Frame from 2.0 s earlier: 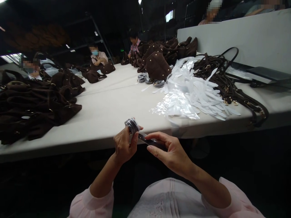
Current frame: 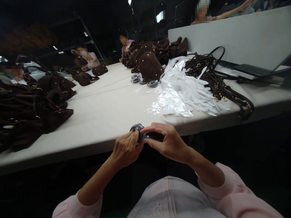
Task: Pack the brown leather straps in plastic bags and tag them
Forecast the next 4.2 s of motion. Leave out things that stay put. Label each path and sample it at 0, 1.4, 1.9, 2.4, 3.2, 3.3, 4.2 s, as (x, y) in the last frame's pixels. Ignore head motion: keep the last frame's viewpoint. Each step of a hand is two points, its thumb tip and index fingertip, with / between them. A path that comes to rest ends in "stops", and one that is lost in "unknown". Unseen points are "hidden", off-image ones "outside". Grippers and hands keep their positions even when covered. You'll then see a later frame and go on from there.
brown leather strap in clear plastic sleeve: (138, 131) (128, 126) (128, 132) (138, 140) (142, 137) (140, 132) (150, 128)
left hand: (143, 142)/(143, 131) (131, 129)/(129, 119) (129, 132)/(128, 125) (141, 147)/(137, 136) (132, 140)/(147, 131) (131, 134)/(143, 126) (155, 137)/(152, 130)
right hand: (146, 139)/(140, 133) (137, 143)/(131, 143) (141, 152)/(138, 163) (151, 141)/(150, 153) (153, 132)/(150, 142) (153, 134)/(147, 137) (154, 133)/(147, 134)

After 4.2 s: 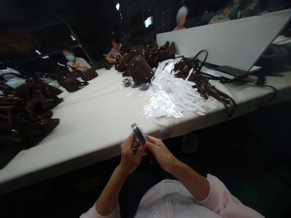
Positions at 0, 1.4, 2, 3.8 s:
brown leather strap in clear plastic sleeve: (138, 134) (155, 147) (157, 153) (156, 155)
left hand: (143, 143)/(140, 137) (157, 154)/(158, 155) (161, 160)/(162, 162) (160, 164)/(159, 160)
right hand: (141, 140)/(136, 142) (157, 156)/(155, 151) (160, 159)/(157, 157) (175, 141)/(174, 139)

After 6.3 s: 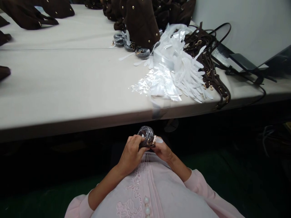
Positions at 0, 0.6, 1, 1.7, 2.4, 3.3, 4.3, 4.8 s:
brown leather strap in clear plastic sleeve: (146, 136) (157, 136) (163, 134) (154, 115) (129, 105) (131, 107) (126, 108) (124, 109)
white serrated plastic tie tag: (158, 140) (166, 141) (170, 139) (160, 119) (139, 111) (127, 104) (133, 112) (138, 109)
left hand: (147, 147)/(145, 144) (156, 144)/(156, 141) (161, 142)/(161, 129) (151, 130)/(157, 117) (129, 113)/(130, 105) (130, 106)/(128, 106) (127, 116)/(131, 108) (125, 116)/(124, 108)
right hand: (151, 145)/(148, 140) (159, 142)/(157, 137) (165, 139)/(163, 134) (159, 128)/(150, 120) (131, 108)/(129, 107) (130, 108)/(127, 107) (128, 114)/(127, 112) (134, 114)/(134, 108)

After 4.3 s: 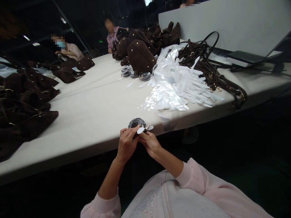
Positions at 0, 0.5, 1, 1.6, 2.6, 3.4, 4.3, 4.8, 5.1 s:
brown leather strap in clear plastic sleeve: (137, 127) (135, 128) (157, 151) (165, 171) (160, 177) (161, 174) (158, 176) stops
white serrated plastic tie tag: (143, 129) (146, 126) (159, 152) (165, 166) (157, 170) (161, 173) (160, 176) (161, 177) (162, 177)
left hand: (138, 134)/(141, 126) (137, 134)/(135, 127) (158, 154)/(156, 150) (167, 175)/(163, 172) (162, 172)/(157, 174) (160, 169)/(161, 175) (158, 172)/(160, 175) (160, 176)/(159, 180) (160, 175)/(160, 177)
right hand: (138, 132)/(138, 130) (143, 131)/(143, 126) (167, 162)/(159, 160) (170, 173)/(164, 170) (162, 171)/(160, 172) (160, 174)/(163, 176) (159, 175)/(160, 175) (160, 178)/(160, 175) (161, 180)/(160, 173)

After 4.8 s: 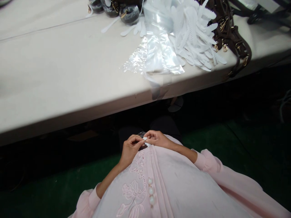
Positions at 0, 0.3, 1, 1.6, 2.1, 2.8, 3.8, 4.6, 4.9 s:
left hand: (144, 140)/(144, 143) (145, 139)/(144, 140) (145, 141)/(143, 142) (145, 142)/(143, 144) (144, 141)/(141, 143) (141, 141)/(141, 145) (141, 140)/(143, 139) stops
right hand: (145, 141)/(144, 139) (145, 143)/(145, 137) (144, 142)/(143, 139) (143, 139)/(143, 140) (142, 139)/(143, 139) (139, 135)/(141, 136) stops

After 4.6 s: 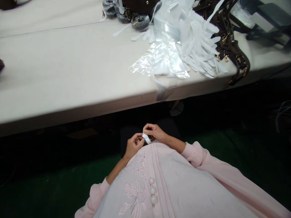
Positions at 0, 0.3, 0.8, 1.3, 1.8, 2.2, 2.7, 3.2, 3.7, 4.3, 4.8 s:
brown leather strap in clear plastic sleeve: (149, 139) (148, 140) (144, 137) (149, 139) (150, 141) (150, 140) (149, 140) (151, 139) (145, 136) (144, 139) (142, 138)
white serrated plastic tie tag: (146, 138) (146, 139) (147, 138) (146, 136) (146, 138) (146, 135) (148, 132) (146, 131) (138, 129) (148, 134) (149, 127)
left hand: (144, 139)/(144, 136) (144, 138)/(145, 138) (145, 141)/(146, 145) (146, 134)/(147, 136) (148, 136)/(149, 139) (149, 139)/(148, 146) (153, 140)/(154, 137) (152, 137)/(155, 137) (144, 134)/(145, 130) (146, 144)/(149, 136) (144, 140)/(144, 132)
right hand: (144, 132)/(145, 132) (143, 133)/(144, 133) (146, 131)/(147, 133) (143, 128)/(144, 129) (142, 129)/(144, 129) (144, 125)/(146, 128) (147, 121)/(149, 123) (143, 121)/(145, 123) (145, 131)/(148, 131) (153, 136)/(154, 136) (154, 132)/(157, 132)

